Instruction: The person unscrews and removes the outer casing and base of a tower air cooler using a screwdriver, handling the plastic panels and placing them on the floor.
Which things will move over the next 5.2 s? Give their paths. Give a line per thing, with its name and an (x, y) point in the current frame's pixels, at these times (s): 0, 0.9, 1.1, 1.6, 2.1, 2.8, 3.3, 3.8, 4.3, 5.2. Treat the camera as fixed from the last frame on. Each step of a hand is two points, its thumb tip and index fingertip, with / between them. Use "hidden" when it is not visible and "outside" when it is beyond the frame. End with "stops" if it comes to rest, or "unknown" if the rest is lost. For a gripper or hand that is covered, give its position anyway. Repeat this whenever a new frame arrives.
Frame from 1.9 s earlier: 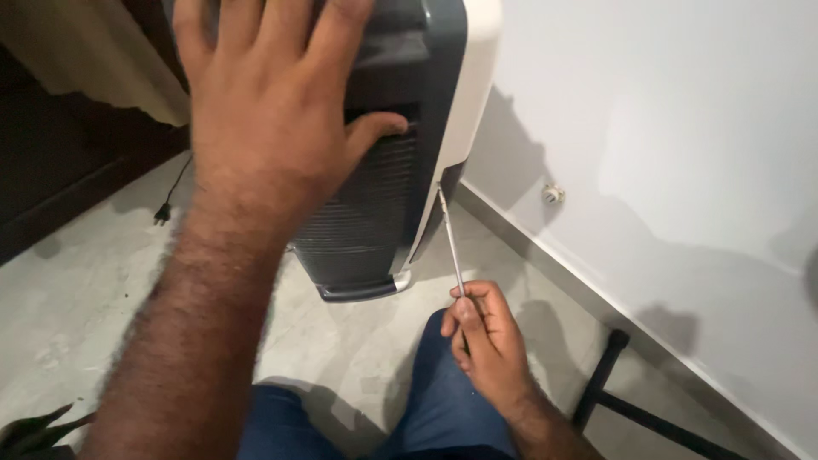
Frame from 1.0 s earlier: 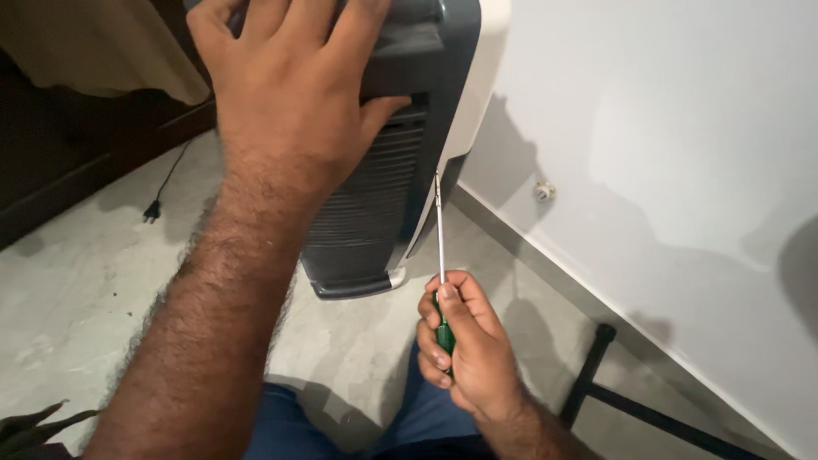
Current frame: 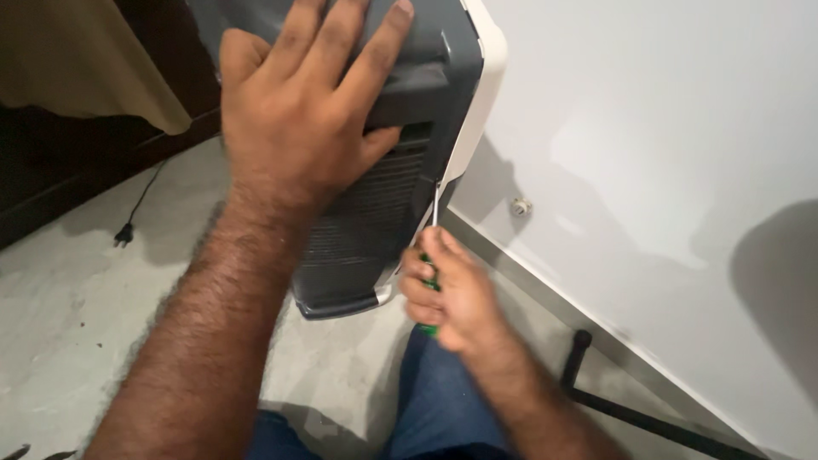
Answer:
grey and white tower air cooler: (364, 181) (381, 183) (370, 165) (359, 155) (363, 174) (356, 194) (348, 191) (348, 183) (344, 173) (347, 160)
green-handled screwdriver: (432, 243) (497, 191) (502, 165) (482, 190) (453, 268) (441, 231) (396, 310) (375, 297) (488, 247) (518, 191)
left hand: (383, 118)/(392, 14) (425, 198)/(482, 139) (417, 210)/(472, 145) (431, 189)/(452, 169) (432, 171)/(446, 155) (453, 174)/(463, 160) (428, 184)/(442, 163) (419, 192)/(428, 176) (413, 192)/(438, 174) (350, 250)/(271, 185)
right hand: (436, 231)/(435, 253) (481, 205)/(517, 194) (478, 176)/(518, 164) (476, 202)/(505, 207) (453, 280)/(457, 297) (476, 264)/(478, 266) (390, 302)/(391, 294) (368, 259)/(371, 274) (472, 235)/(471, 255) (498, 202)/(512, 196)

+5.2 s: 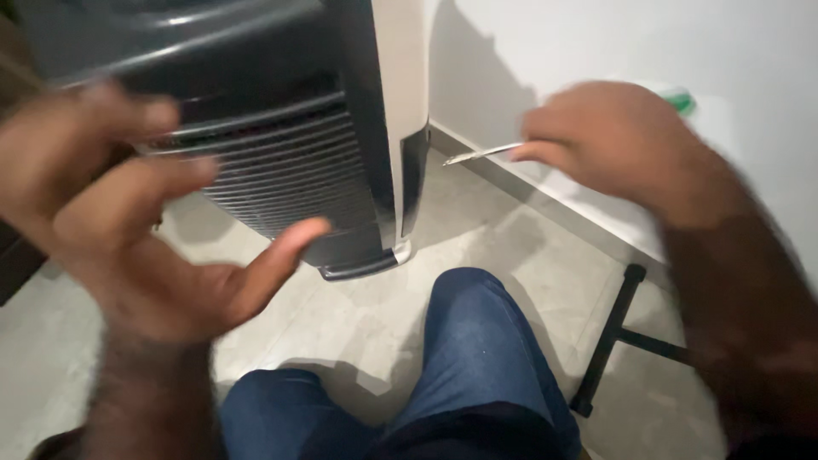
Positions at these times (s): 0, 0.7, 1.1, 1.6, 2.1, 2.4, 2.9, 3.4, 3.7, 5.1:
grey and white tower air cooler: (307, 134) (307, 134) (265, 98) (295, 100) (330, 81) (325, 74) (295, 95) (301, 98) (317, 106) (318, 125)
green-handled screwdriver: (543, 141) (454, 283) (510, 177) (496, 104) hidden hidden hidden hidden hidden outside
left hand: (315, 231)/(197, 161) (246, 100)/outside (281, 54)/outside (343, 20)/outside outside outside (385, 46)/outside (420, 33)/outside (439, 63)/outside (354, 78)/outside
right hand: (519, 156)/(538, 146) (463, 324)/(457, 297) (527, 236)/(501, 143) (521, 211)/(504, 105) outside outside outside outside outside (543, 119)/(588, 145)

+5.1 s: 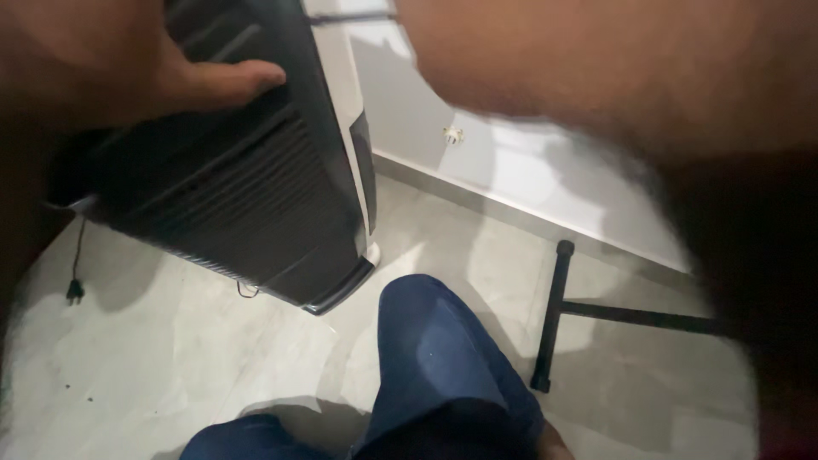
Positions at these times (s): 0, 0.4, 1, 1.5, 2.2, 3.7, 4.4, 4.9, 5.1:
grey and white tower air cooler: (249, 147) (254, 149) (260, 153) (258, 126) (212, 162) (259, 157) stops
green-handled screwdriver: (377, 17) (476, 204) (414, 175) (386, 144) (289, 59) (251, 79) (251, 87) (242, 85) (239, 85)
right hand: (422, 98)/(459, 110) (482, 230)/(488, 248) (383, 205)/(397, 183) (355, 176)/(370, 137) (288, 116)/(284, 76) (254, 89)/(262, 85) (249, 96)/(259, 90) unknown

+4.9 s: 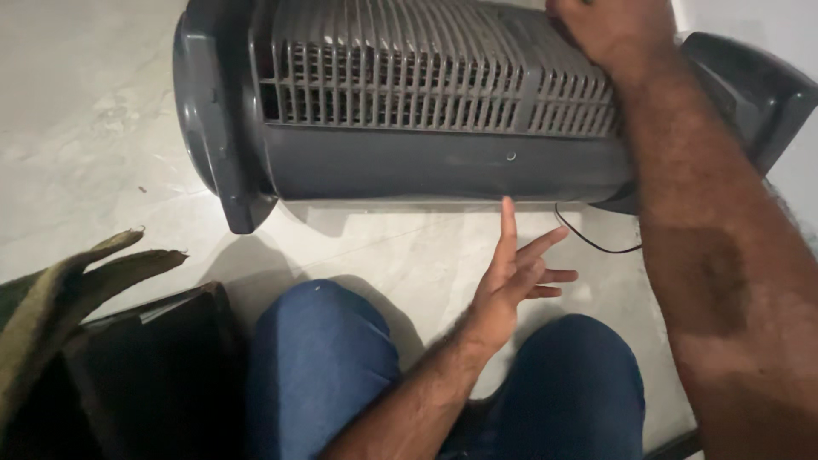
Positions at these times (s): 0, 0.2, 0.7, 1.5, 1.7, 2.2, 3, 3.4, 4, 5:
grey and white tower air cooler: (481, 118) (480, 114) (461, 156) (478, 204) (487, 184) (475, 168) (551, 263) (546, 277) (408, 192) (530, 250)
green-handled screwdriver: (568, 6) outside (545, 64) (586, 203) (758, 282) (717, 254) (666, 273) (702, 248) (508, 248) (727, 247)
left hand: (534, 256)/(501, 204) (529, 263)/(494, 206) (526, 272)/(527, 239) (486, 228)/(485, 194) (445, 162)/(441, 141) (439, 111)/(436, 68) (513, 315)/(558, 298) (505, 293)/(536, 297) (510, 312)/(547, 292) (536, 181)/(577, 89)

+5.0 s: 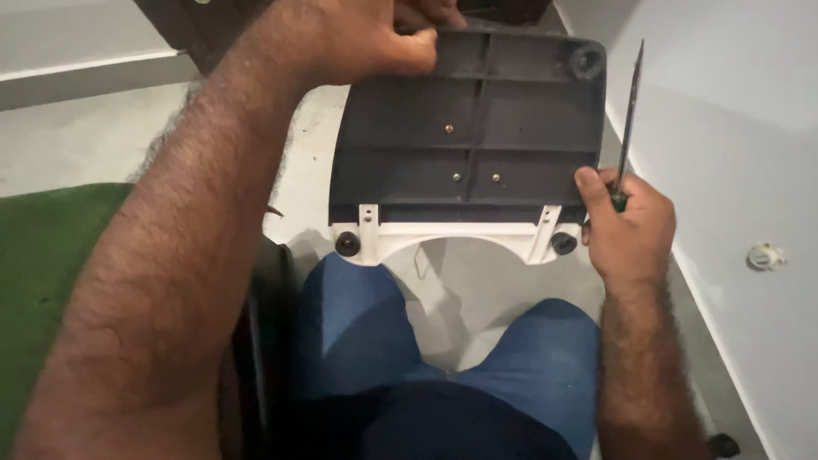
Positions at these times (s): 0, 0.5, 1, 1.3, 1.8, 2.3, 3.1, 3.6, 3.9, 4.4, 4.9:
grey and white tower air cooler: (463, 134) (450, 126) (471, 136) (450, 131) (438, 129) (448, 140) (482, 180) (474, 142) (429, 62) outside outside
green-handled screwdriver: (624, 160) (612, 142) (604, 171) (607, 232) (531, 304) (553, 276) (581, 380) (703, 194) (690, 3) outside outside
right hand: (583, 172)/(584, 188) (572, 154)/(574, 168) (567, 182)/(567, 189) (588, 237)/(571, 236) (529, 316)/(496, 305) (536, 286)/(531, 287) (568, 392)/(575, 369) (658, 213)/(640, 204) (642, 16)/(626, 41) outside outside

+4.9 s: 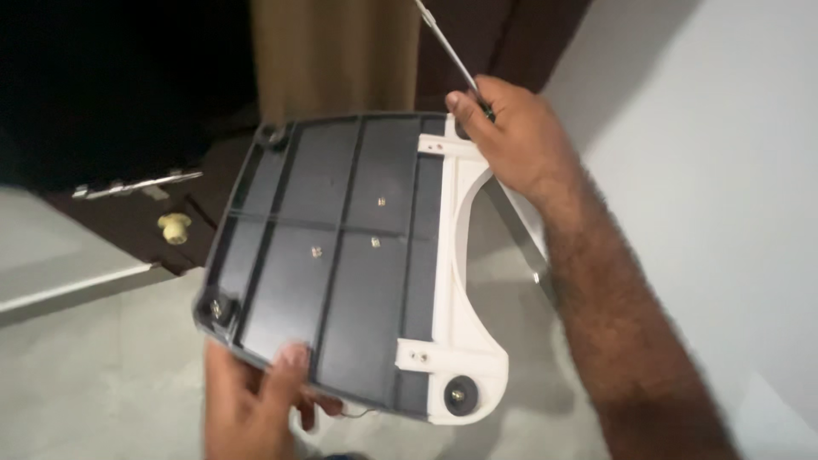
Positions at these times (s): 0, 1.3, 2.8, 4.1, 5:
grey and white tower air cooler: (358, 262) (579, 376) (606, 375) stops
green-handled screwdriver: (468, 79) outside outside outside (635, 288)
left hand: (292, 344)/(275, 313) outside/(391, 358) outside/(580, 382) outside/(582, 383) (569, 409)/(545, 302)
right hand: (451, 102)/(466, 125) (755, 281)/(785, 309) outside outside (663, 347)/(655, 316)

